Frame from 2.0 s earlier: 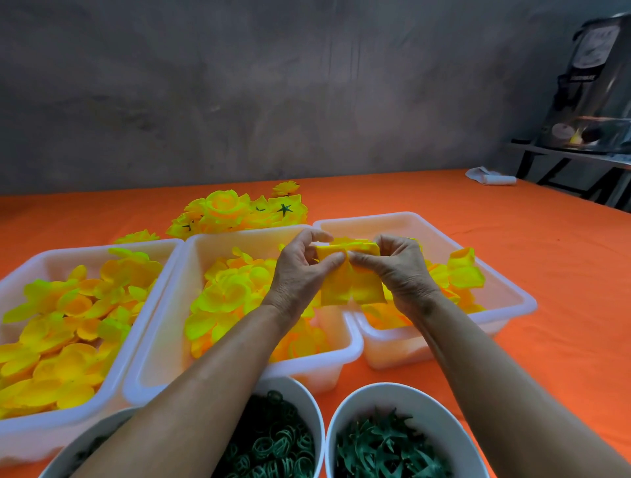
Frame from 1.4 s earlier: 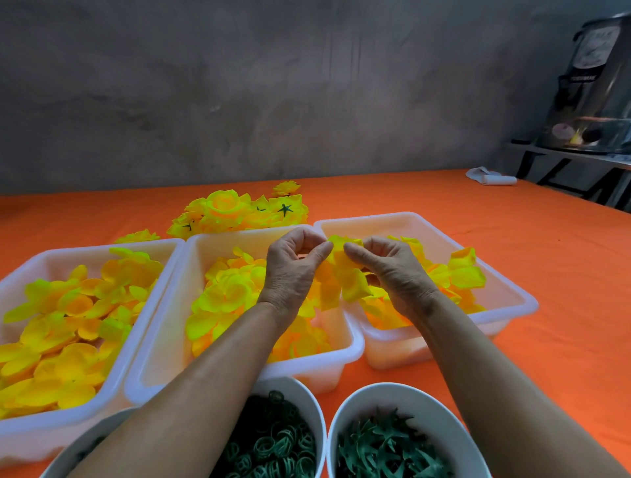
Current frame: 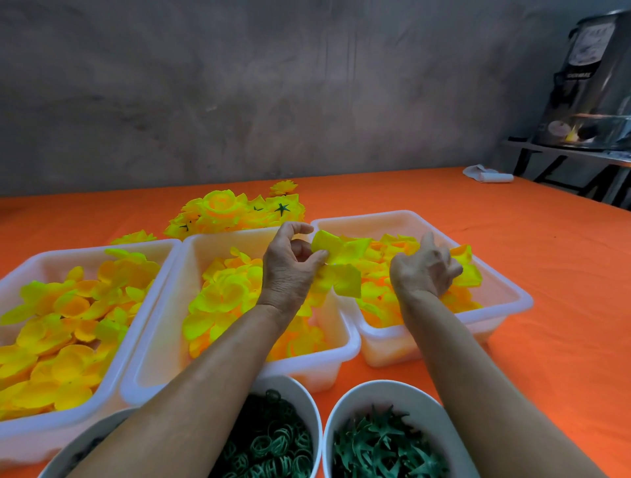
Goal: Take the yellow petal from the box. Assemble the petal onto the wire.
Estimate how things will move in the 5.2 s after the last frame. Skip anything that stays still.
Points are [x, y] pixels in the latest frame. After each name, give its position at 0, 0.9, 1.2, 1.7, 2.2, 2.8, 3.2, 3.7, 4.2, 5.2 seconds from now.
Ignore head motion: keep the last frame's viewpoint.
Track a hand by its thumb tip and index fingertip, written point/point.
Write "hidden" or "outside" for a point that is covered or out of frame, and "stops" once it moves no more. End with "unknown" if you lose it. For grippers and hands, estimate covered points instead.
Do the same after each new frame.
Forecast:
large square-lobed yellow petal: [338, 262] [347, 251] [359, 248] [384, 295] [394, 303] stops
small dark green plastic tube: hidden hidden hidden hidden hidden hidden hidden [113, 429] hidden outside
left hand: [326, 249]/[315, 230] [333, 260]/[320, 249] [331, 250]/[320, 238] [283, 248]/[284, 249] [135, 316]/[140, 320] outside/[112, 474] [121, 473]/[127, 458] [136, 420]/[122, 436] unknown
right hand: [411, 256]/[423, 237] [346, 250]/[349, 257] [363, 250]/[363, 248] [386, 292]/[379, 273] [251, 331]/[251, 331] [158, 395]/[146, 404] [126, 452]/[120, 455] [107, 439]/[103, 434] outside/[176, 440] outside

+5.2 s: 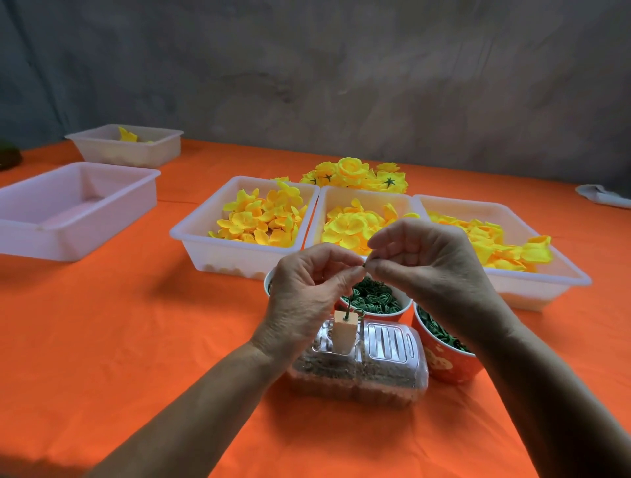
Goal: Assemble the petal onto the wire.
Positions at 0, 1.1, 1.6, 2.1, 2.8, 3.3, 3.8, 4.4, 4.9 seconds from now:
small dark green plastic tube: [365, 262] [359, 263] [359, 255] [355, 268] [347, 309] stops
left hand: [366, 271]/[366, 263] [368, 276]/[361, 268] [366, 278]/[360, 270] [364, 282]/[359, 279] [345, 306]/[351, 299] [317, 267]/[325, 268] [290, 225]/[288, 219] [282, 206]/[287, 207] [273, 190]/[278, 187]
right hand: [365, 268]/[364, 250] [357, 259]/[351, 249] [357, 259]/[349, 244] [355, 272]/[346, 264] [344, 305]/[342, 305] [344, 308]/[343, 310] stops

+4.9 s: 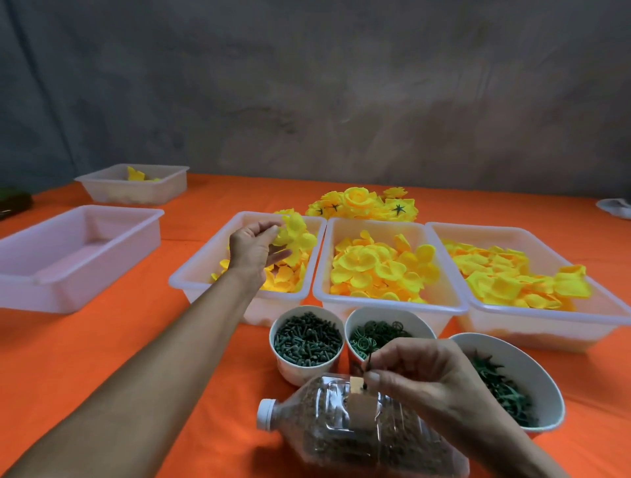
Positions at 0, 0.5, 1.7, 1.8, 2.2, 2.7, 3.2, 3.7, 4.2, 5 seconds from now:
small four-lobed yellow petal: [293, 235] [352, 238] [383, 312] [381, 312] [375, 324] [376, 321] [375, 330] [374, 335] [376, 338] [370, 354]
left hand: [277, 230]/[282, 227] [333, 220]/[343, 215] [386, 321]/[378, 313] [382, 318]/[373, 319] [374, 324]/[371, 332] [382, 330]/[379, 334] [374, 330]/[384, 341] [375, 345]/[374, 328] [378, 339]/[379, 340] [366, 348]/[367, 347]
right hand: [362, 381]/[361, 382] [404, 320]/[397, 304] [374, 313]/[375, 311] [375, 313]/[381, 312] [369, 324]/[375, 328] [369, 316]/[370, 321] [366, 325]/[367, 326] [367, 330]/[366, 334] [368, 329]/[370, 333] [367, 351]/[368, 350]

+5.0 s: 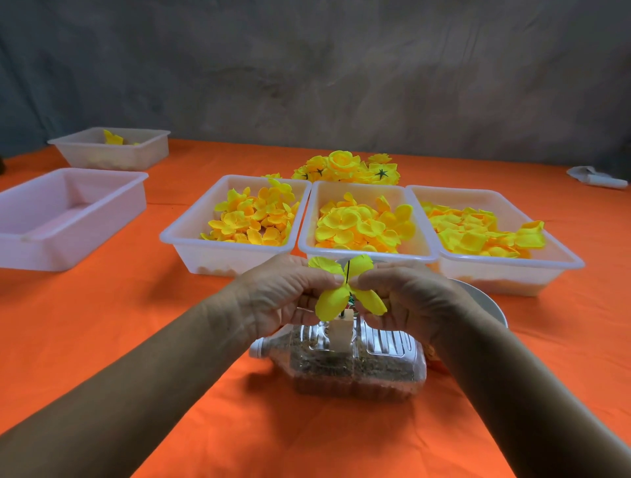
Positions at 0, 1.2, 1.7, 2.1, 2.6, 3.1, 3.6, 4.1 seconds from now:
small four-lobed yellow petal: [347, 288] [344, 308] [348, 314] stops
left hand: [344, 283]/[345, 283] [342, 304]/[343, 301] [342, 301]/[342, 287] [349, 303]/[348, 296] stops
right hand: [345, 286]/[345, 284] [348, 311]/[352, 307] [346, 313]/[348, 309] [347, 313]/[350, 307] [377, 277]/[373, 268] [361, 285]/[351, 284] [348, 288]/[335, 284] [366, 277]/[350, 271]

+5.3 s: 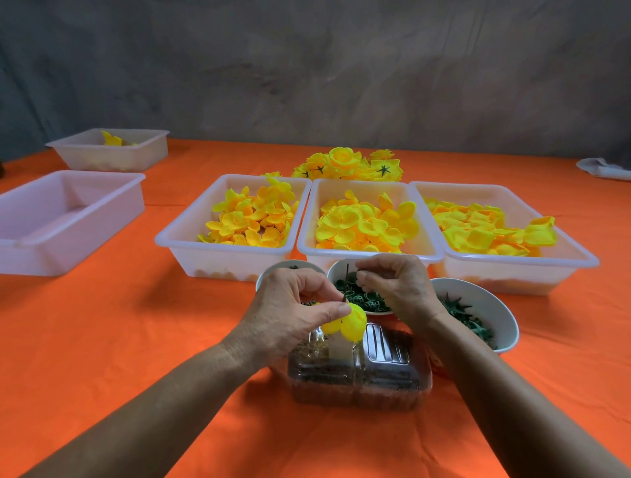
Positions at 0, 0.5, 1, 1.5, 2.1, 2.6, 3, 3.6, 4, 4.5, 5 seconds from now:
small green plastic ring: [361, 273] [362, 268] [370, 271] [373, 265] [354, 261] [347, 267] [346, 269] [344, 271] [345, 271] [344, 273] [343, 267]
left hand: [350, 308]/[344, 304] [350, 309]/[345, 306] [359, 286]/[349, 283] [351, 276]/[354, 264] [360, 274]/[361, 264] [358, 282]/[344, 267] [357, 283]/[340, 266] stops
right hand: [358, 276]/[354, 268] [371, 275]/[360, 258] [376, 287]/[368, 264] [376, 282]/[371, 254] [356, 277]/[354, 257] [340, 282]/[340, 261] [336, 284]/[343, 268] [335, 285]/[341, 268] [338, 285]/[342, 266] [339, 283]/[342, 273] [339, 277]/[342, 264]

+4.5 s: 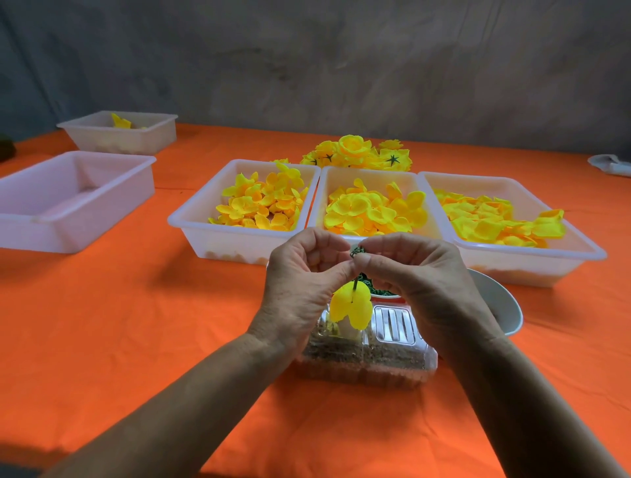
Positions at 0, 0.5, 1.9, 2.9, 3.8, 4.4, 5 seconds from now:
small green plastic ring: [358, 252] [357, 247] [354, 280] [357, 276] [355, 281] [354, 291] [356, 289]
left hand: [369, 264]/[351, 251] [367, 263]/[352, 251] [351, 279]/[352, 274] [353, 278]/[353, 275] [350, 286]/[353, 276] [344, 277]/[346, 273] [357, 291]/[351, 285]
right hand: [353, 262]/[356, 253] [353, 256]/[356, 244] [349, 291]/[353, 280] [354, 285]/[357, 274] [351, 286]/[351, 278] [369, 274]/[365, 271] [352, 292]/[353, 291]

